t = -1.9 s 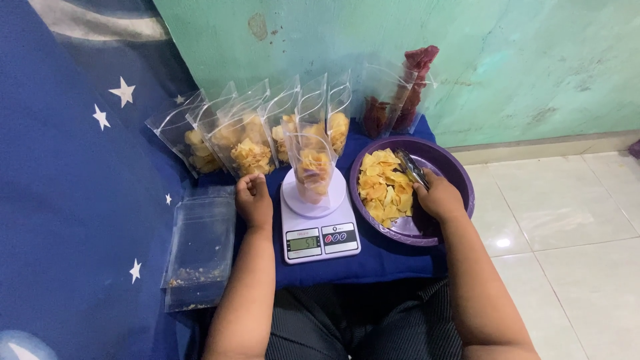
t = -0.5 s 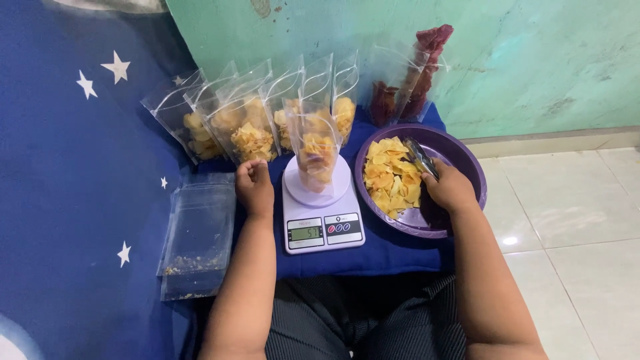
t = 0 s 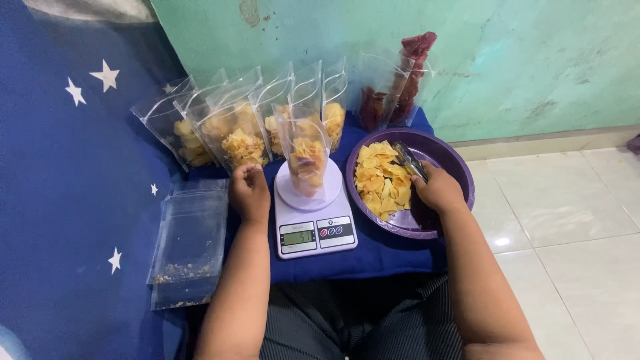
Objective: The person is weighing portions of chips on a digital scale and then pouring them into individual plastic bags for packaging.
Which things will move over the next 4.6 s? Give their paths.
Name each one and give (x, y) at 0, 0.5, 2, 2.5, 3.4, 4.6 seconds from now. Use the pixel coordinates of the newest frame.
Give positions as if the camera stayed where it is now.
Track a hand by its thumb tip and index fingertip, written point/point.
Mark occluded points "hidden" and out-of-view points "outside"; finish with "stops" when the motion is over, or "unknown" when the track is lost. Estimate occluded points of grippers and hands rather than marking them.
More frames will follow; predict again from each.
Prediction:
clear zip pouch of chips: (306, 160) (307, 155) (286, 168) (290, 171) stops
metal tongs: (412, 164) (412, 161) (364, 177) (352, 184) (363, 184) (359, 187)
left hand: (257, 167)/(254, 169) (344, 190)/(282, 148) (273, 180)/(272, 154) (276, 182)/(283, 159) stops
right hand: (414, 178)/(423, 165) (415, 177)/(425, 164) (380, 199)/(379, 172) (365, 206)/(366, 181) (376, 207)/(378, 183) (374, 205)/(373, 186)

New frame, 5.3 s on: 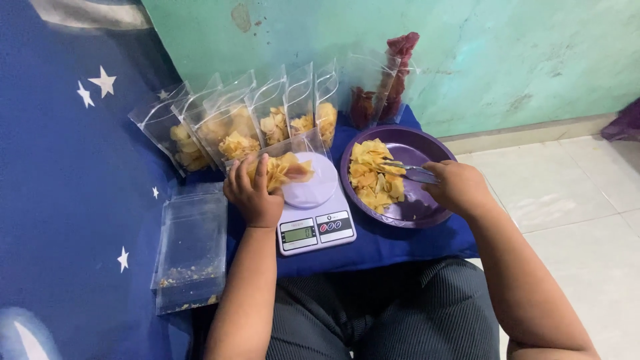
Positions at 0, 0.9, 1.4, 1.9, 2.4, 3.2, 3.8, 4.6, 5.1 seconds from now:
metal tongs: (412, 172) (373, 179) (357, 181) (372, 172) (407, 158) (382, 179) (372, 175) (426, 161) (406, 161)
orange-brown chip: hidden hidden (310, 181) (323, 166) (357, 141) hidden hidden hidden hidden
left hand: (270, 181)/(269, 153) (277, 182)/(281, 158) (279, 183)/(284, 160) (275, 181)/(273, 155) (273, 178)/(268, 153) (280, 180)/(278, 156) (278, 181)/(282, 159) (274, 181)/(271, 154) (281, 187)/(265, 157)
right hand: (426, 188)/(426, 166) (390, 198)/(391, 176) (376, 196)/(374, 179) (389, 190)/(388, 170) (422, 177)/(426, 157) (398, 198)/(399, 175) (392, 179)/(376, 167) (442, 176)/(442, 159) (415, 175)/(425, 162)

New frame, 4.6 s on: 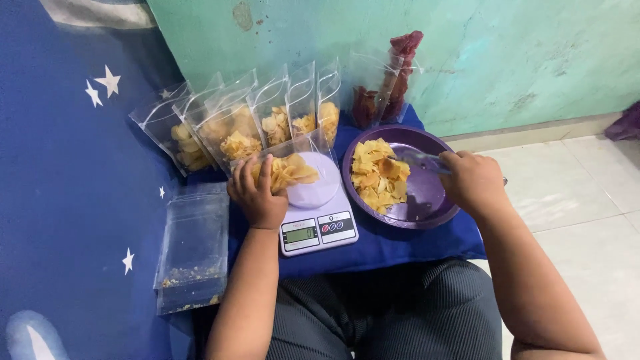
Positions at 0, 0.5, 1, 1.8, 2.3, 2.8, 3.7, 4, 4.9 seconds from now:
clear zip pouch of chips: (287, 170) (287, 171) (286, 161) (310, 154) stops
metal tongs: (428, 162) (408, 161) stops
left hand: (276, 181)/(273, 154) (283, 186)/(267, 157) (315, 174)/(299, 164) (256, 172)/(262, 178) stops
right hand: (445, 177)/(445, 160) (418, 176)/(427, 163) (414, 173)/(423, 164) stops

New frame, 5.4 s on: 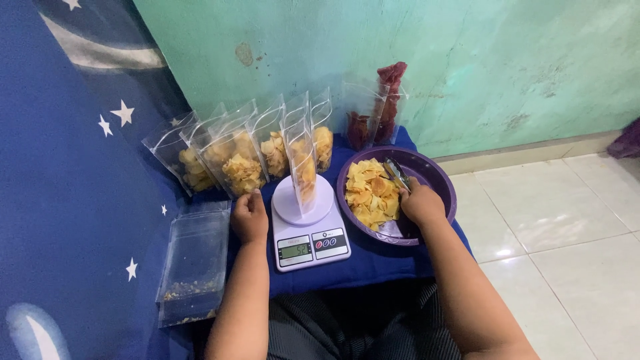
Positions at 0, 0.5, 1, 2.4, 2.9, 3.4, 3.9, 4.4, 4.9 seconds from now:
clear zip pouch of chips: (301, 171) (301, 169) (294, 162) (279, 190) (281, 192) (278, 191) (273, 197) (277, 200) (285, 203)
metal tongs: (398, 176) (396, 175) (398, 177) (399, 180) (399, 177) (399, 176) (395, 176) (391, 168) (347, 196)
left hand: (255, 193)/(259, 201) (321, 213)/(277, 173) (311, 181)/(284, 162) (278, 202)/(258, 182) (275, 209)/(260, 184) (275, 209)/(257, 184) (277, 211)/(253, 193) (273, 210)/(254, 193) (279, 208)/(260, 194)
right hand: (402, 190)/(412, 181) (401, 189)/(412, 181) (402, 190)/(412, 182) (400, 193)/(410, 184) (402, 191)/(413, 181) (402, 190)/(411, 180) (401, 190)/(408, 181) (400, 188)/(405, 169) (366, 207)/(358, 186)

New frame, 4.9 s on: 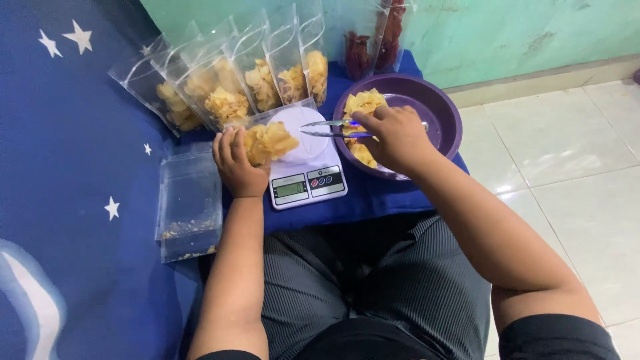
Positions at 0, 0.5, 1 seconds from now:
metal tongs: (342, 128) (328, 136) (331, 131)
right hand: (363, 140)/(354, 116) (350, 147)/(338, 126) (353, 144)/(345, 121)

